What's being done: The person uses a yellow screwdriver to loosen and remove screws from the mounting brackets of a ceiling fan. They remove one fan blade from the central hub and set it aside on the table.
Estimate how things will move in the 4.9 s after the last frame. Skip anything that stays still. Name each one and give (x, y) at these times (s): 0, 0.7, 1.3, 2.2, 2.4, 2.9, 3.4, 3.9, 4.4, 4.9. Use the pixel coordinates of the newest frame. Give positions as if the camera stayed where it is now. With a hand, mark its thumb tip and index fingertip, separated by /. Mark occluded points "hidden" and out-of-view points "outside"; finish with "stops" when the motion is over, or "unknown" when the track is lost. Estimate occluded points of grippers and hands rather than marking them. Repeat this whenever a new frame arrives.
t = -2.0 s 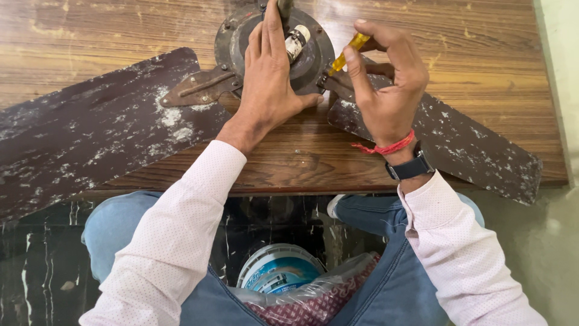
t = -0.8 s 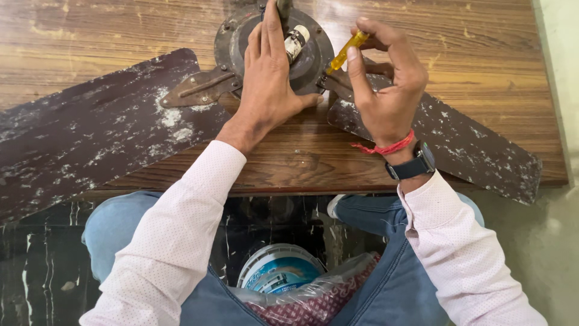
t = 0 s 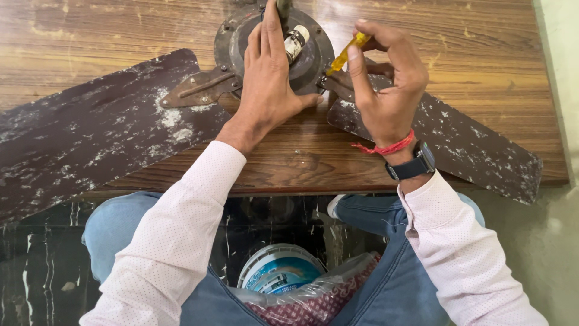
yellow screwdriver: (346, 54) (345, 55) (347, 55) (352, 52) (368, 50) (357, 77) (355, 82) (354, 83) (355, 81) (356, 79)
right hand: (350, 47)/(357, 27) (348, 49)/(356, 28) (348, 49)/(358, 27) (360, 46)/(366, 28) (376, 44)/(382, 18) (331, 77)/(324, 65) (328, 85)/(327, 73) (328, 83)/(328, 72) (333, 78)/(334, 70) (334, 87)/(330, 78)

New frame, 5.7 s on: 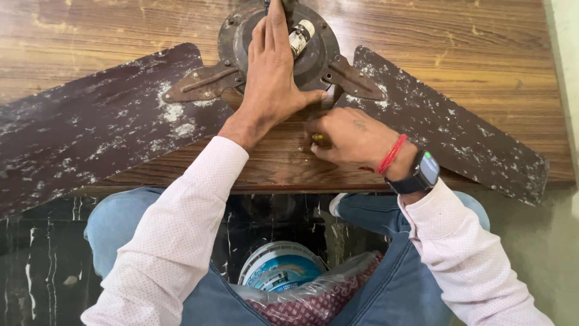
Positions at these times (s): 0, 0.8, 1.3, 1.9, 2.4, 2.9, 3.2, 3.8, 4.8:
yellow screwdriver: (318, 138) (314, 137) (319, 134) (367, 85) (381, 68) (371, 84) (376, 85) (387, 78) (352, 102)
ceiling fan with round motor hub and downrod: (279, 47) (279, 47) (279, 47) (279, 47) (279, 56) (283, 70) (285, 79) (286, 78) (285, 66)
brown paint-speckled fan blade: (443, 129) (443, 129) (443, 129) (445, 132) (459, 130) (466, 146) (465, 154) (461, 154) (470, 144)
left hand: (324, 95)/outside (324, 95)/outside (324, 96)/outside (323, 97)/outside (320, 104)/outside (302, 128)/(271, 15) (306, 115)/(272, 24) (307, 81)/(295, 37) (318, 40)/(307, 40)
right hand: (315, 151)/(309, 142) (311, 152)/(305, 137) (318, 152)/(307, 140) (343, 100)/(358, 68) (361, 76)/(373, 55) (351, 80)/(355, 72) (358, 75)/(358, 67) (370, 64)/(372, 49) (337, 103)/(336, 108)

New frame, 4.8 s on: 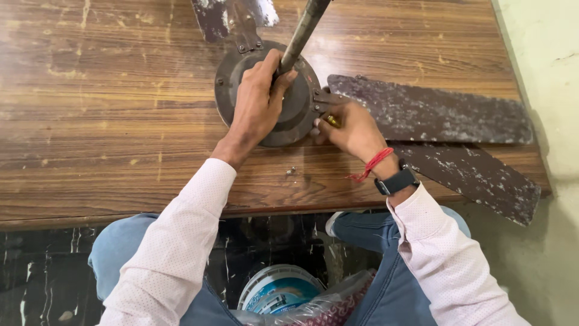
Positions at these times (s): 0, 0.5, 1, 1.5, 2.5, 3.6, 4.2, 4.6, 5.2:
yellow screwdriver: (332, 120) (331, 119) (336, 107) (362, 53) (343, 48) (337, 51) (331, 51) stops
ceiling fan with round motor hub and downrod: (268, 93) (266, 97) (265, 92) (263, 77) stops
left hand: (294, 70)/(285, 71) (295, 72)/(287, 72) (309, 94)/(287, 63) (319, 118)/(273, 33) (316, 112)/(263, 25) (314, 110)/(273, 31) stops
right hand: (319, 122)/(319, 126) (316, 123)/(322, 126) (319, 114)/(321, 119) (365, 40)/(366, 8) (336, 38)/(352, 31) (329, 45)/(346, 35) (324, 48)/(330, 29) (328, 48)/(331, 36) (320, 49)/(322, 32)

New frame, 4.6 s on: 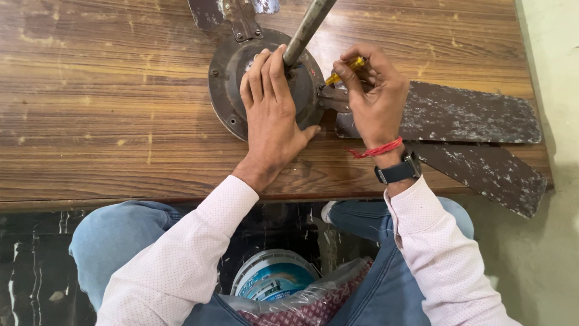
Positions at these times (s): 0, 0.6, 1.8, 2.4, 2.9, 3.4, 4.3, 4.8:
right hand: (339, 65)/(343, 55) (331, 69)/(335, 52) (340, 66)/(349, 48) (343, 64)/(349, 49) (344, 63)/(350, 52) (344, 61)/(350, 50) (352, 61)/(354, 50) (348, 63)/(354, 46)

